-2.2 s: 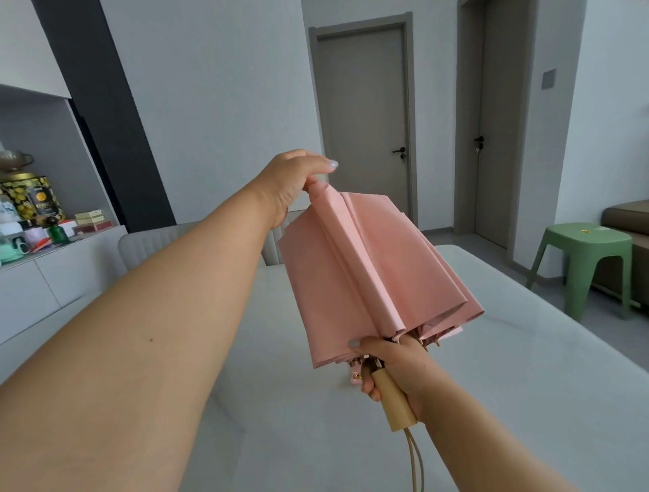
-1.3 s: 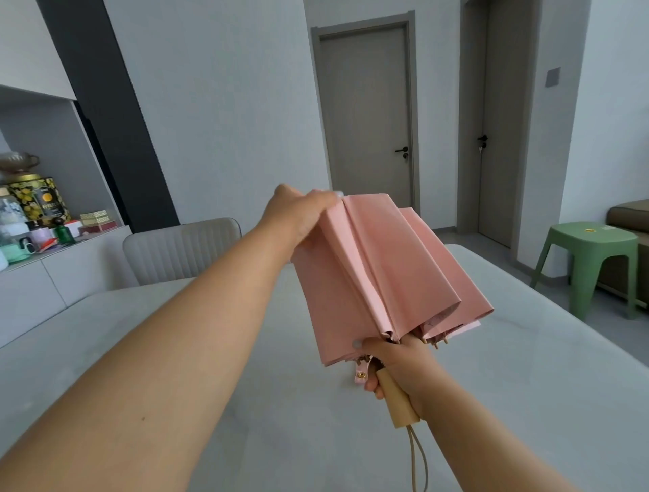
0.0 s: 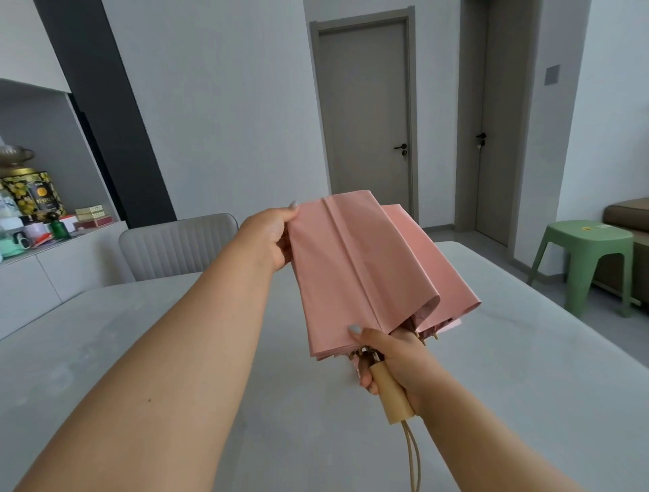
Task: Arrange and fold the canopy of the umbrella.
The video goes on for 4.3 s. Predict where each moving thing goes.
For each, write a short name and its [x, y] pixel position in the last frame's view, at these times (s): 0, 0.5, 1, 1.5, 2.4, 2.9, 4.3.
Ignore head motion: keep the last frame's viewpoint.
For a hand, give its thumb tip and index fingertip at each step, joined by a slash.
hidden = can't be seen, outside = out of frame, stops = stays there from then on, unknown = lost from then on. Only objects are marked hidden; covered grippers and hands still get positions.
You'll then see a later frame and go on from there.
left hand: [305, 209]/[304, 216] [314, 228]/[299, 207] [336, 251]/[341, 266] [330, 250]/[351, 259] [324, 156]/[325, 196] [310, 164]/[307, 190] [309, 220]/[306, 213]
right hand: [348, 330]/[354, 336] [348, 331]/[356, 336] [346, 338]/[346, 352] [349, 342]/[345, 337] [351, 344]/[355, 356] [355, 344]/[357, 352] [358, 332]/[353, 327]

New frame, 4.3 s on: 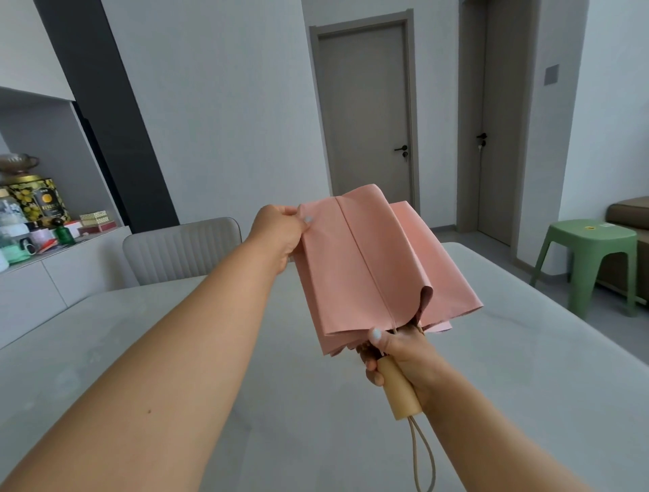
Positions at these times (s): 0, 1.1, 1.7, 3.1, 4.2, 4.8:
left hand: [309, 223]/[307, 216] [348, 241]/[339, 258] [337, 242]/[353, 255] [307, 185]/[319, 172] [314, 175]/[322, 169] [329, 178]/[318, 178]
right hand: [358, 334]/[354, 328] [357, 331]/[354, 344] [356, 332]/[352, 324] [356, 347]/[352, 352] [358, 349]/[349, 354] [359, 346]/[353, 349]

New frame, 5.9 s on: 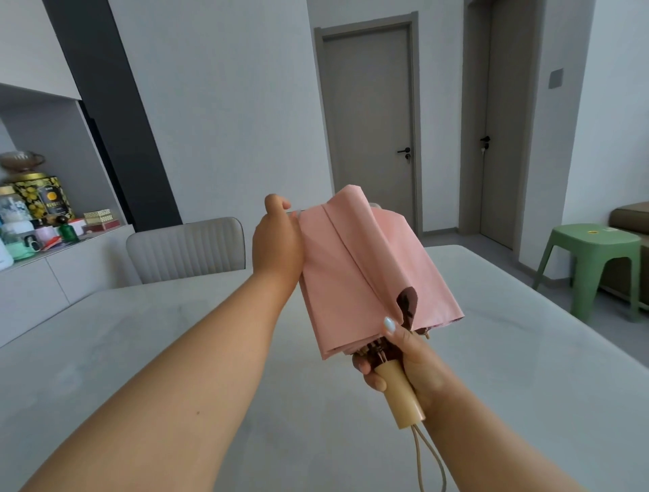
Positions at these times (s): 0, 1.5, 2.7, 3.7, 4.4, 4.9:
pink folding umbrella: [367, 284] [370, 280] [360, 284] [357, 282] [352, 288] [356, 285]
left hand: [288, 213]/[285, 209] [326, 233]/[342, 255] [318, 188]/[319, 193] [319, 194]/[306, 193] [309, 195]/[314, 193] [296, 182]/[300, 170]
right hand: [377, 327]/[351, 336] [362, 342]/[357, 330] [358, 349]/[353, 337] [360, 352]/[353, 339] [358, 357]/[348, 343] [363, 352]/[353, 337]

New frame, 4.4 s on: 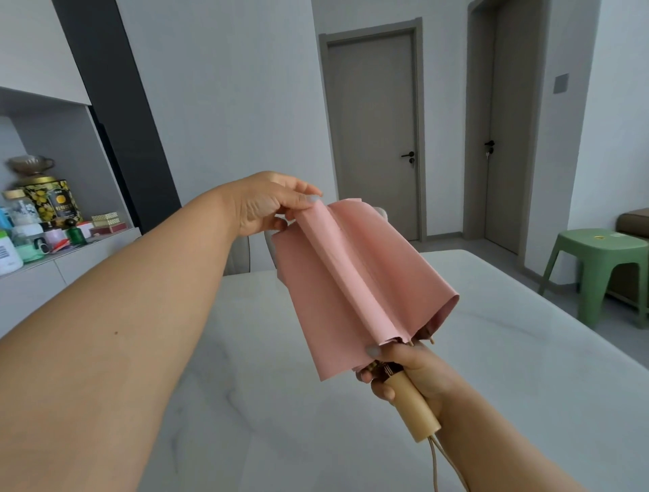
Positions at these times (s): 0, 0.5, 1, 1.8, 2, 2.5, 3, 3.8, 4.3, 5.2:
pink folding umbrella: [359, 293] [363, 289] [362, 292] [375, 286] [374, 284] [377, 283] [376, 286] [346, 301] [345, 299] [353, 294]
left hand: [316, 201]/[321, 198] [303, 187]/[307, 175] [301, 214]/[312, 203] [346, 242]/[327, 217] [335, 236]/[349, 261] [326, 246]/[354, 253] [336, 162]/[342, 185] [328, 207]/[317, 212] [316, 201]/[316, 198] [305, 210]/[303, 198]
right hand: [365, 362]/[354, 348] [370, 357]/[360, 342] [366, 364]/[359, 351] [366, 339]/[362, 332] [366, 337]/[358, 335] [368, 353]/[357, 341] [373, 356]/[363, 349] [417, 313]/[342, 323] [405, 326]/[345, 326] [414, 313]/[356, 318]

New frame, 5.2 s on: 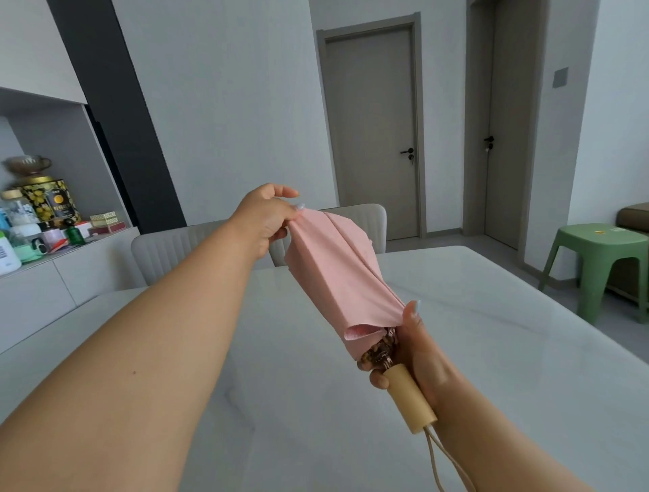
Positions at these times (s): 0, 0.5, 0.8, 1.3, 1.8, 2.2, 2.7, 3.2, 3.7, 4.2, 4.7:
pink folding umbrella: [350, 291] [354, 292] [353, 293] [355, 291] [354, 291] [359, 282] [364, 287] [367, 285] [363, 284] [366, 285] [373, 279]
left hand: [302, 208]/[300, 196] [306, 229]/[300, 236] [289, 242]/[290, 254] [312, 242]/[284, 246] [350, 257]/[353, 279] [335, 253]/[335, 271] [336, 253]/[339, 275] [341, 244]/[349, 263] [332, 173]/[321, 204] [318, 197]/[314, 201] [333, 180]/[329, 196]
right hand: [410, 309]/[353, 315] [366, 324]/[358, 326] [370, 321]/[356, 326] [360, 324]/[356, 326] [350, 334]/[355, 319] [353, 324]/[378, 319] [360, 339]/[356, 343] [364, 339]/[377, 348] [362, 349]/[365, 350] [362, 344]/[368, 341] [364, 344]/[372, 339]

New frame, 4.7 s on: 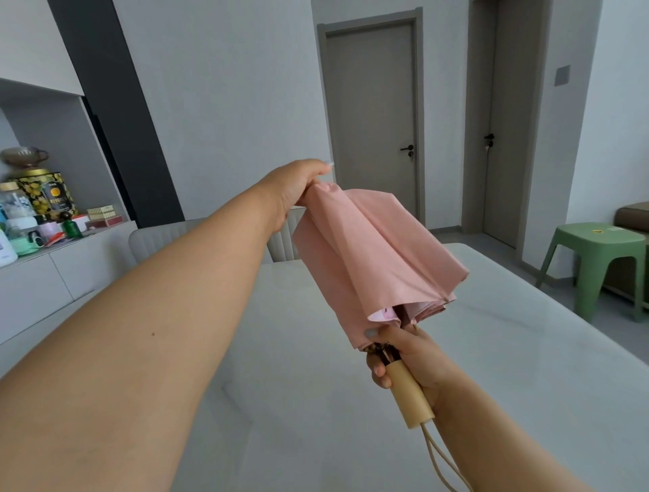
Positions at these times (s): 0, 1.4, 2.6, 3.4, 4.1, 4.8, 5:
left hand: [332, 174]/[328, 191] [316, 192]/[310, 186] [301, 204]/[295, 203] [289, 229]/[290, 237] [331, 227]/[315, 206] [324, 237]/[348, 254] [318, 241]/[345, 256]
right hand: [361, 339]/[370, 334] [368, 339]/[370, 339] [367, 344]/[364, 338] [393, 330]/[362, 328] [364, 325]/[370, 338] [362, 338]/[344, 328] [361, 339]/[350, 331]

